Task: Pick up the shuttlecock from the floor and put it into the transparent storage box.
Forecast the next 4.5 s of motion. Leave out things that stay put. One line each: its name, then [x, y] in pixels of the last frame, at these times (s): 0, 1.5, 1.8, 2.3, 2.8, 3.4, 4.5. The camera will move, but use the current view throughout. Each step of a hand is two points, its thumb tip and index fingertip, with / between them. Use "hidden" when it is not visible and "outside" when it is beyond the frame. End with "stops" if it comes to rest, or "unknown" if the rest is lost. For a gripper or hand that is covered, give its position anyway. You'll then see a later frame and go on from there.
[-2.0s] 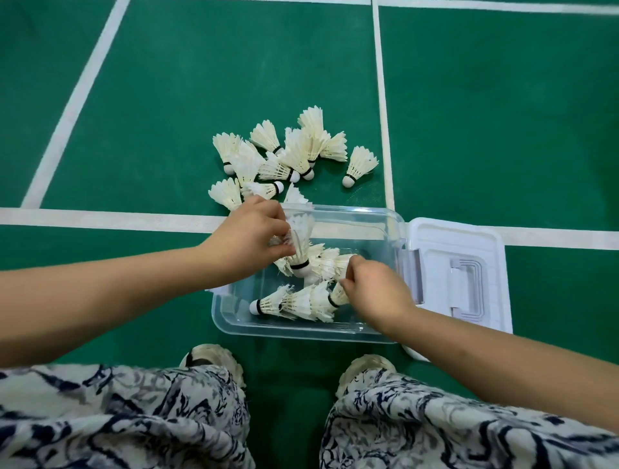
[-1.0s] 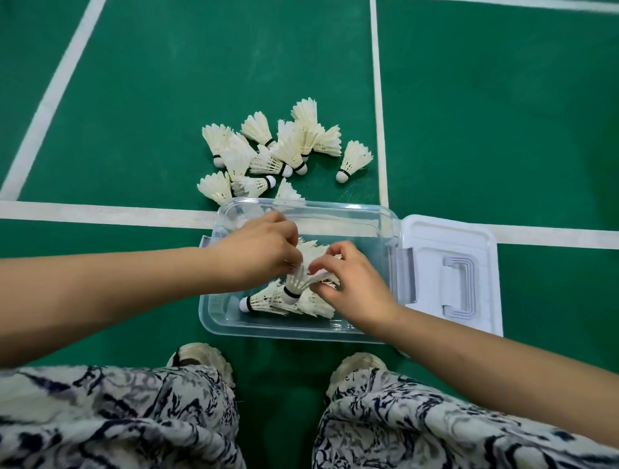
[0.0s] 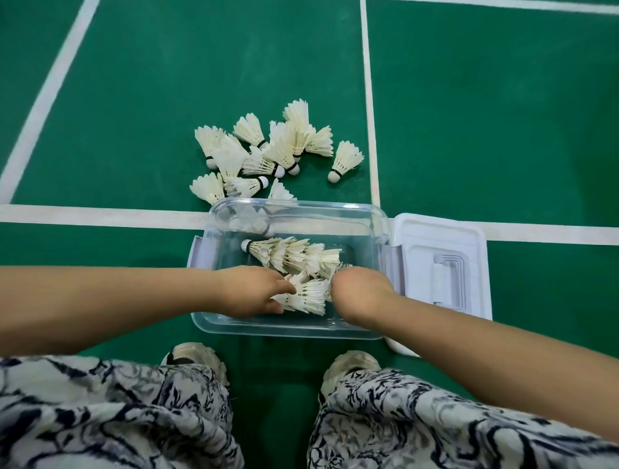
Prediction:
white feather shuttlecock: [331, 287] [331, 301] stops
white feather shuttlecock: [228, 160] [228, 160] [228, 160] [233, 150] [229, 151] [213, 130] [257, 223]
white feather shuttlecock: [247, 187] [247, 187] [247, 187] [247, 187] [245, 187] [245, 169] [291, 267]
left hand: [287, 308]/[298, 288] [297, 251]/[307, 241] [282, 196]/[291, 193] [246, 185]/[243, 140] [233, 189]/[231, 185] [221, 155]/[217, 155] [269, 244]/[272, 249]
right hand: [354, 294]/[350, 305] [311, 255]/[306, 233] [299, 206]/[287, 196] [281, 168]/[269, 169] [278, 186]/[268, 186] [289, 183]/[276, 185] [295, 279]/[290, 246]

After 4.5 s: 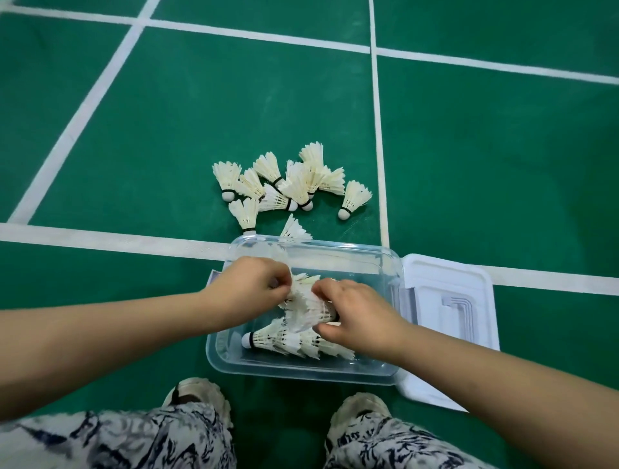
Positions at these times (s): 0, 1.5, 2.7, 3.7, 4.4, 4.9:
white feather shuttlecock: [278, 261] [329, 309] hidden hidden hidden hidden
white feather shuttlecock: [309, 307] [353, 316] [343, 310] stops
white feather shuttlecock: [276, 199] [276, 199] [276, 199] [280, 201] [287, 212] [310, 223]
white feather shuttlecock: [251, 185] [251, 185] [251, 185] [254, 178] [259, 198] [272, 234]
left hand: [289, 283]/[291, 288] [324, 323]/[339, 303] [310, 258]/[322, 263] [264, 198]/[263, 203] [265, 208]/[256, 215] [283, 215]/[273, 220]
right hand: [312, 319]/[308, 285] [374, 300]/[356, 285] [325, 278]/[315, 265] [271, 236]/[266, 242] [311, 236]/[303, 223] [313, 245]/[329, 209]

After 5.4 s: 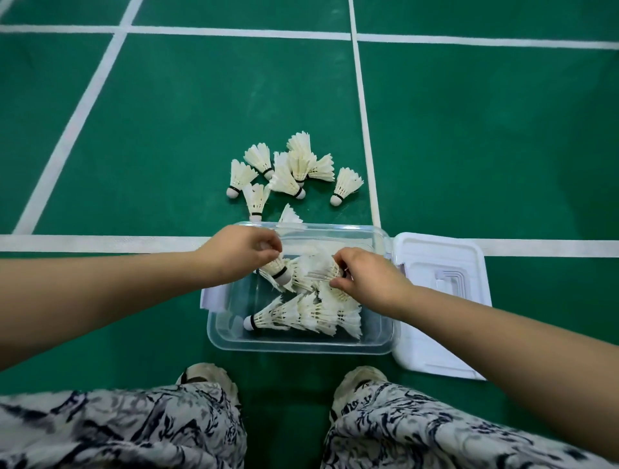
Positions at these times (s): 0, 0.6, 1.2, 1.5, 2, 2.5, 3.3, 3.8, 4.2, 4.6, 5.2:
white feather shuttlecock: [324, 266] [320, 278] [321, 286] [318, 288] [340, 292] stops
white feather shuttlecock: [274, 268] [274, 275] [299, 284] [297, 286] [316, 290] stops
white feather shuttlecock: [285, 183] [285, 183] [285, 183] [285, 183] [285, 183] [285, 183] [285, 183] [285, 183] [306, 182] [318, 189] [307, 160]
cream feather shuttlecock: [301, 165] [301, 165] [301, 165] [301, 165] [301, 165] [301, 165] [301, 165] [301, 165] [315, 163] [314, 164] [308, 127]
white feather shuttlecock: [255, 201] [255, 201] [255, 201] [255, 201] [255, 201] [255, 201] [255, 201] [255, 201] [275, 190] [281, 197] [261, 174]
left hand: [280, 248]/[283, 248] [266, 264]/[280, 262] [293, 283]/[305, 273] [284, 298]/[300, 285] [283, 301]/[295, 269] [293, 304]/[299, 276] [279, 194]/[283, 197] [290, 190]/[280, 149] [293, 193]/[309, 147] [300, 189]/[307, 171] [288, 166]/[292, 141]
right hand: [329, 280]/[336, 267] [339, 280]/[334, 274] [316, 296]/[312, 258] [313, 292]/[308, 263] [365, 263]/[334, 254] [396, 258]/[366, 254] [350, 200]/[328, 196] [331, 190]/[311, 188] [330, 193]/[311, 194] [334, 196]/[313, 198] [338, 184]/[316, 180]

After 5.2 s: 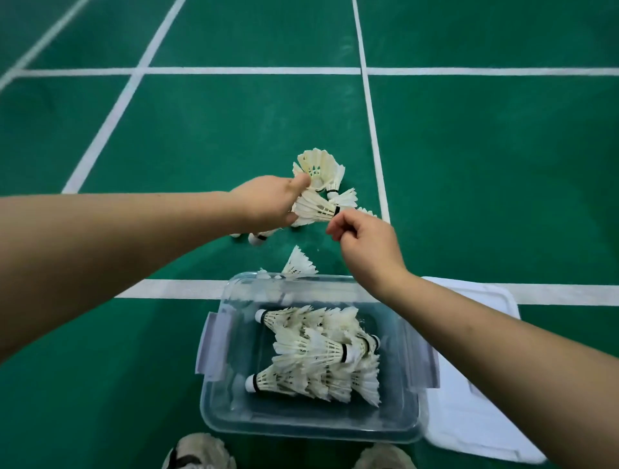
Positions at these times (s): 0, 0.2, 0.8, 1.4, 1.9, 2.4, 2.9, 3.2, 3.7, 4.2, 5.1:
white feather shuttlecock: [315, 206] [309, 227] [273, 320] [310, 311] [308, 313] [340, 299] [345, 304] [355, 306] [330, 303] [305, 301] [293, 319]
cream feather shuttlecock: [316, 169] [316, 178] [267, 258] [249, 278] [258, 285] [241, 321] [270, 335] [286, 345] hidden hidden [258, 356]
white feather shuttlecock: [261, 235] [242, 262] [192, 383] [245, 366] [268, 359] [303, 335] [314, 334] [324, 334] [300, 336] [248, 346] [218, 319]
left hand: [295, 211]/[299, 185] [291, 227]/[297, 195] [256, 331]/[251, 284] [246, 300]/[236, 312] [252, 301]/[249, 315] [231, 325]/[224, 338] [250, 342]/[254, 349] [265, 368]/[273, 376] [307, 326]/[309, 324] [280, 327]/[265, 285] [247, 312]/[235, 275]
right hand: [349, 235]/[325, 232] [354, 239]/[327, 236] [280, 329]/[282, 289] [315, 319]/[314, 306] [307, 319]/[315, 314] [331, 304]/[340, 305] [337, 313]/[345, 312] [347, 314]/[355, 312] [319, 316]/[318, 316] [273, 325]/[277, 304] [290, 318]/[317, 298]

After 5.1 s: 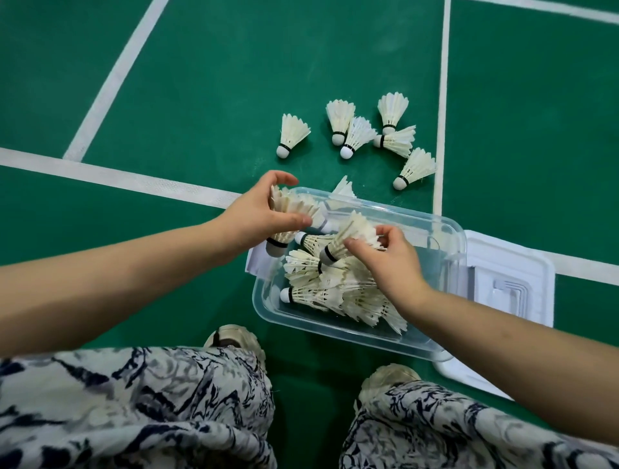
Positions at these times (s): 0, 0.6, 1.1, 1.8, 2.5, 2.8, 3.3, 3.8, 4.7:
white feather shuttlecock: [350, 237] [339, 237] [331, 242] hidden hidden hidden hidden hidden hidden
white feather shuttlecock: [288, 219] [297, 225] [297, 232] [329, 235] [332, 238] [332, 242] [331, 235] [339, 238] [339, 238]
left hand: [312, 220]/[301, 184] [319, 234]/[308, 190] [318, 242]/[310, 196] [349, 259]/[350, 197] [340, 259]/[348, 207] [344, 275]/[354, 228] [334, 308]/[338, 270] [360, 179]/[370, 157] [310, 148]/[322, 101]
right hand: [346, 236]/[369, 226] [333, 229]/[358, 255] [323, 243]/[336, 254] [328, 258]/[338, 258] [345, 239]/[347, 246] [337, 246]/[336, 243] [363, 257]/[350, 254] [414, 179]/[396, 181] [389, 178]/[376, 181]

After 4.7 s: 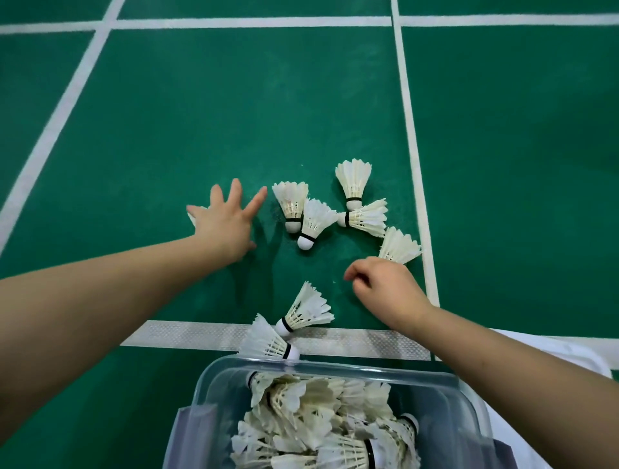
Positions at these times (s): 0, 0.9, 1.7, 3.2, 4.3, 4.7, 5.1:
white feather shuttlecock: [196, 217] [282, 233] [272, 253] outside outside outside outside
white feather shuttlecock: [291, 204] [317, 200] [319, 209] [248, 421] outside outside [382, 450]
bright white feather shuttlecock: [314, 222] [314, 222] [327, 243] [370, 467] hidden hidden hidden
left hand: [257, 242]/[262, 185] [332, 227]/[308, 190] [298, 222]/[316, 223] [323, 464]/[288, 417] outside outside outside/[318, 442]
right hand: [359, 278]/[344, 280] [356, 274]/[342, 275] [358, 274]/[341, 275] outside [349, 453]/[355, 379] outside/[386, 462] [390, 442]/[386, 430]

